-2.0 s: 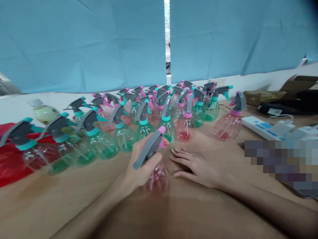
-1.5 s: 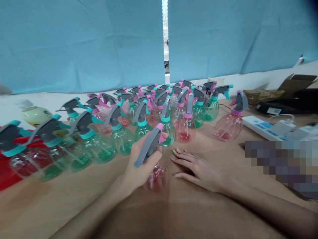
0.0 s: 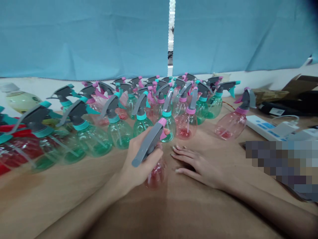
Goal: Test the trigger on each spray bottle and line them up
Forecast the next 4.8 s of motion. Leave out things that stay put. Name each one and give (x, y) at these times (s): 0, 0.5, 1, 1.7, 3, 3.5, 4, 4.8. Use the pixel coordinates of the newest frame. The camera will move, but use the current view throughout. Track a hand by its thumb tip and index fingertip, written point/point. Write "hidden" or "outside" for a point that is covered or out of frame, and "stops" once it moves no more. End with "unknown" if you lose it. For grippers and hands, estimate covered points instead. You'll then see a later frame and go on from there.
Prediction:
left hand: (159, 148)/(164, 143) (158, 147)/(164, 145) (158, 147)/(163, 144) (157, 149)/(167, 135) (157, 149)/(165, 141) (157, 148)/(165, 138) (157, 150)/(163, 145) (156, 150)/(167, 136)

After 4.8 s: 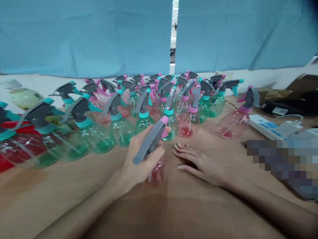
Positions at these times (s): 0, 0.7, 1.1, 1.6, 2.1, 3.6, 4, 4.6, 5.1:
left hand: (159, 147)/(170, 133) (158, 147)/(167, 140) (159, 148)/(167, 139) (160, 146)/(164, 143) (159, 146)/(158, 147) (159, 148)/(163, 144) (160, 147)/(162, 144) (159, 147)/(167, 139) (160, 146)/(165, 144)

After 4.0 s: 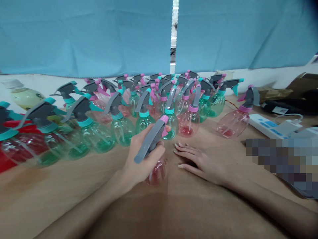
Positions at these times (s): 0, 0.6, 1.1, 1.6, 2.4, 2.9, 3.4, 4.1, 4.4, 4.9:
pink spray bottle with grey trigger head: (156, 156) (156, 156) (156, 157) (155, 161) (212, 152) (219, 129) (213, 116) stops
left hand: (161, 146)/(163, 142) (160, 145)/(168, 138) (160, 144)/(165, 142) (162, 143)/(165, 144) (234, 137)/(225, 126) (223, 149)/(213, 134) (205, 149)/(202, 145) (208, 145)/(205, 142) (214, 144)/(212, 143) (220, 142)/(217, 139)
right hand: (181, 168)/(174, 152) (181, 168)/(174, 152) (181, 168)/(174, 153) (179, 173)/(173, 153) (205, 182)/(202, 148) (219, 139)/(223, 124) (215, 124)/(221, 111) (224, 120)/(227, 106) (247, 117)/(251, 110) (231, 120)/(238, 109)

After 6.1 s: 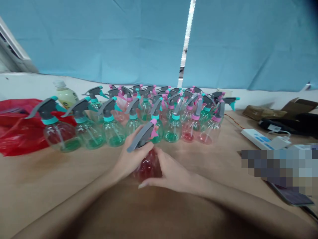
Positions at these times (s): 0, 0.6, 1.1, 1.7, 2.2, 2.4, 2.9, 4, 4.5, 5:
pink spray bottle with grey trigger head: (148, 158) (145, 155) (143, 153) stops
right hand: (142, 187)/(145, 150) (164, 171)/(160, 152) (165, 170)/(160, 152) (165, 168)/(159, 152) stops

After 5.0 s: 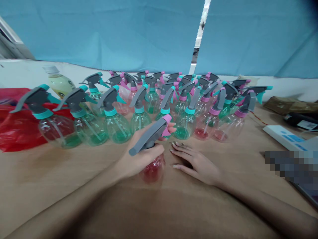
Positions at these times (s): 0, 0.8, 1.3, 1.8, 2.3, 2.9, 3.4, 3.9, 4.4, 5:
left hand: (162, 146)/(175, 125) (171, 149)/(175, 127) (162, 151)/(174, 127) (160, 145)/(173, 138) unknown

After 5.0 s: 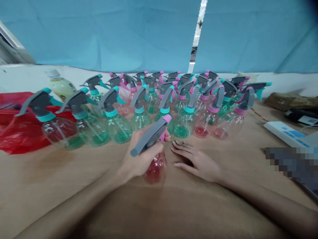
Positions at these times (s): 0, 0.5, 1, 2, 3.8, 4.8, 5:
pink spray bottle with grey trigger head: (154, 156) (155, 155) (155, 155) (154, 155) (158, 154) (263, 161) (294, 162)
left hand: (161, 144)/(169, 140) (160, 144)/(172, 129) (161, 144)/(171, 129) (162, 144)/(171, 125) (162, 139)/(168, 130) (286, 152)/(286, 135) outside/(305, 125)

